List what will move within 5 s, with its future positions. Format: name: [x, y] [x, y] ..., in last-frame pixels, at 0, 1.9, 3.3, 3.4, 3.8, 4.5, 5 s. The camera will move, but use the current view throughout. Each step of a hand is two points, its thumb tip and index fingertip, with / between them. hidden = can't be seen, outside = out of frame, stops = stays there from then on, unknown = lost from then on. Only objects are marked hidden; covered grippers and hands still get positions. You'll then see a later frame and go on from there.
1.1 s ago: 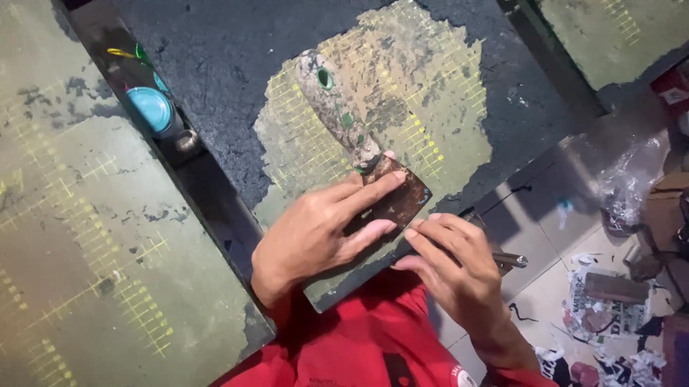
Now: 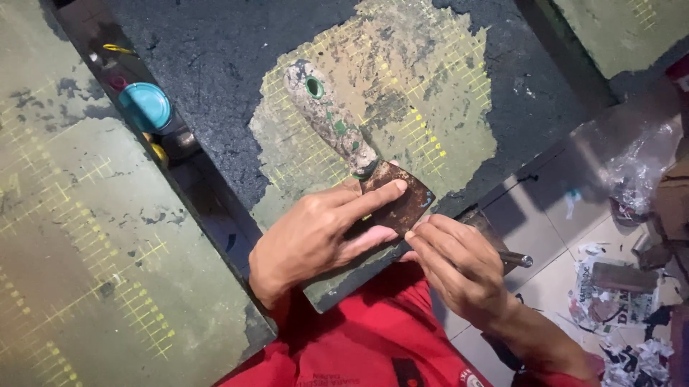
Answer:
paint-crusted scraper with rusty blade: [355, 154] [568, 165] [364, 167] [364, 165] [358, 168] [359, 161] [367, 165]
left hand: [390, 236]/[401, 184] [526, 190]/[609, 136] [404, 195]/[408, 175] [406, 194]/[409, 175] [404, 202]/[404, 185] [406, 194]/[403, 176] [417, 195]/[414, 176]
right hand: [406, 250]/[410, 237] [419, 272]/[418, 254] [412, 257]/[417, 252] [413, 257]/[418, 252] [425, 251]/[438, 244] [418, 263]/[413, 245] [414, 262]/[408, 255]

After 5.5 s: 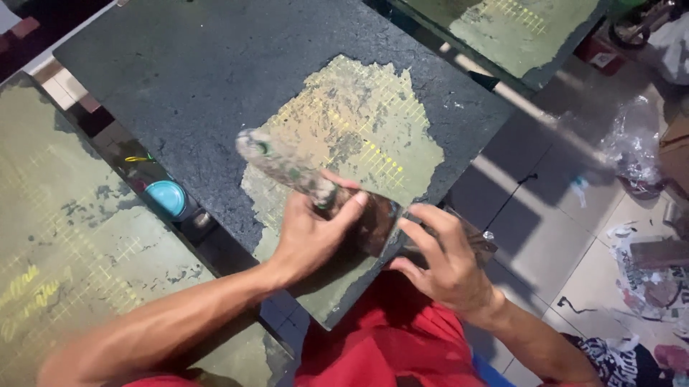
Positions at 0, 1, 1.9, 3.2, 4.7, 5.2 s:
paint-crusted scraper with rusty blade: [318, 190] [326, 192] [317, 191] [335, 189] [337, 190] [324, 189]
left hand: [364, 201]/[360, 188] [368, 198]/[368, 196] [361, 203]/[358, 191] [377, 204]/[376, 189] [377, 209]/[378, 192] [363, 202]/[362, 188]
right hand: [388, 260]/[397, 225] [396, 234]/[397, 233] [402, 241]/[399, 244] [388, 247]/[396, 252] [393, 241]/[398, 252] [391, 241]/[390, 242]

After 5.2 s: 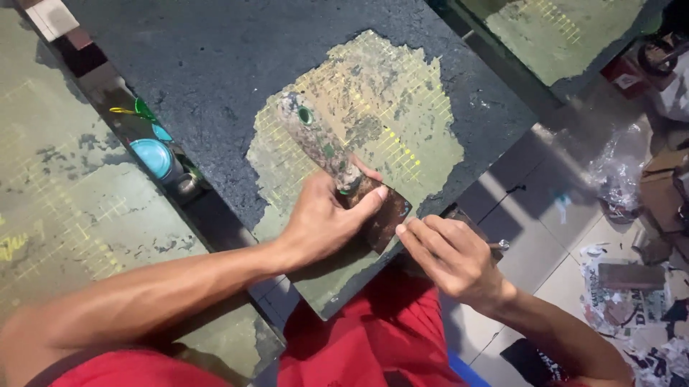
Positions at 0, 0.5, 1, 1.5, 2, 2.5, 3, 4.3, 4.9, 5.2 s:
paint-crusted scraper with rusty blade: [341, 172] [351, 178] [355, 177] [342, 172] [352, 174] [357, 173] [359, 174] [341, 182] stops
left hand: [382, 191]/[381, 177] [387, 204]/[387, 191] [391, 203]/[394, 189] [386, 196]/[384, 182] [390, 192]/[390, 175] [395, 200]/[397, 183] [397, 204]/[399, 189] [380, 205]/[383, 193] [378, 214]/[379, 203] [381, 209]/[384, 200]
right hand: [405, 236]/[403, 238] [406, 232]/[410, 242] [408, 235]/[414, 248] [401, 240]/[399, 244] [399, 238]/[405, 252] [402, 241]/[406, 255] [404, 243]/[407, 259] [408, 241]/[404, 240] stops

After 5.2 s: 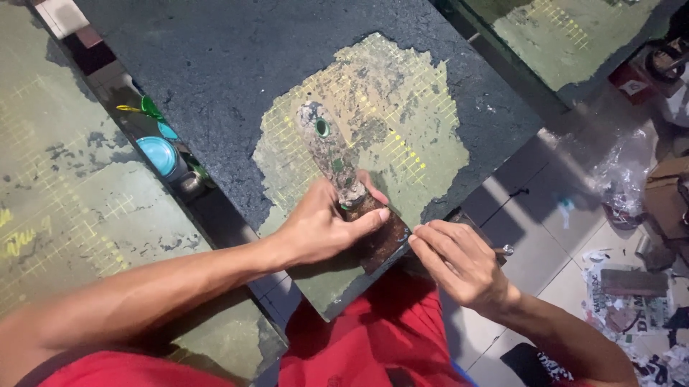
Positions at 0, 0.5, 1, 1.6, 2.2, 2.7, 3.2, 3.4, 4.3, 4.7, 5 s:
paint-crusted scraper with rusty blade: [348, 187] [340, 183] [345, 187] [351, 191] [347, 188] [350, 193] [328, 179] [336, 182] [348, 199] [340, 190] [344, 189]
left hand: [386, 211]/[389, 203] [376, 214]/[376, 202] [376, 214]/[382, 208] [384, 217]/[387, 208] [377, 220]/[381, 213] [379, 223]/[382, 219] [370, 206]/[373, 195] [372, 206]/[376, 196] [382, 228]/[385, 216] [374, 218]/[377, 205] [378, 212]/[379, 197]

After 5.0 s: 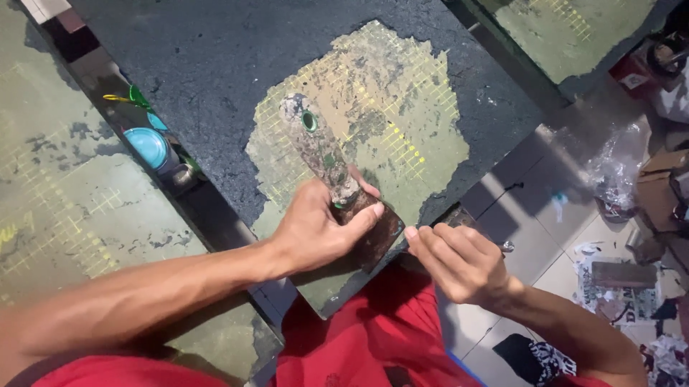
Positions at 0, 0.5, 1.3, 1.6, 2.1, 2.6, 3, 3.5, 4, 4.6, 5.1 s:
left hand: [377, 207]/[378, 193] [379, 218]/[382, 208] [379, 209]/[380, 198] [380, 213]/[381, 202] [378, 218]/[381, 209] [378, 221]/[383, 211] [380, 215]/[381, 202] [383, 206]/[382, 192] [381, 209]/[383, 193] [375, 204]/[379, 188] [377, 206]/[379, 188]
right hand: [409, 240]/[412, 239] [410, 237]/[419, 247] [411, 237]/[415, 237] [410, 235]/[420, 242] [414, 235]/[422, 248] [418, 243]/[429, 256] [414, 237]/[415, 239] [402, 250]/[408, 243] [396, 247]/[406, 244] [411, 246]/[418, 242] [398, 258]/[409, 241]

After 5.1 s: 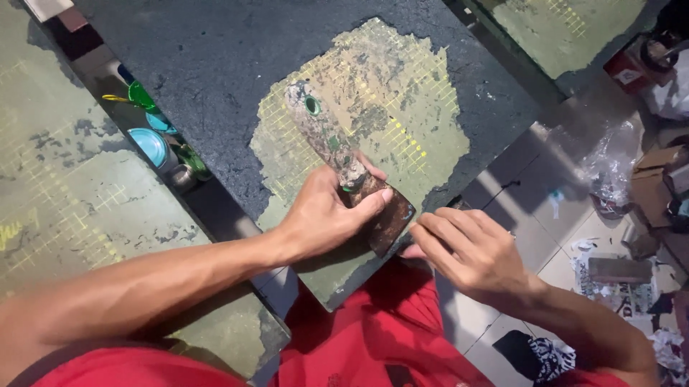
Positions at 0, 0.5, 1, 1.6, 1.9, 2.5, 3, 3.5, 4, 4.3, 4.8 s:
paint-crusted scraper with rusty blade: [348, 168] [351, 169] [348, 167] [349, 167] [342, 166] [335, 159] [331, 153] stops
left hand: [383, 197]/[384, 179] [388, 194]/[389, 175] [387, 194]/[387, 177] [389, 192]/[388, 174] [387, 190]/[384, 174] [381, 185]/[375, 166] [381, 182]/[375, 165] [378, 171]/[375, 163] [375, 166]/[371, 157] [378, 164]/[372, 155] [379, 162]/[378, 163]
right hand: [404, 247]/[415, 231] [412, 253]/[405, 239] [393, 258]/[392, 255] [418, 273]/[402, 265] [456, 269]/[442, 270] [405, 250]/[406, 239] [403, 244]/[401, 241] [446, 226]/[441, 222] [435, 222]/[420, 205] [435, 235]/[417, 215] [429, 222]/[431, 220]

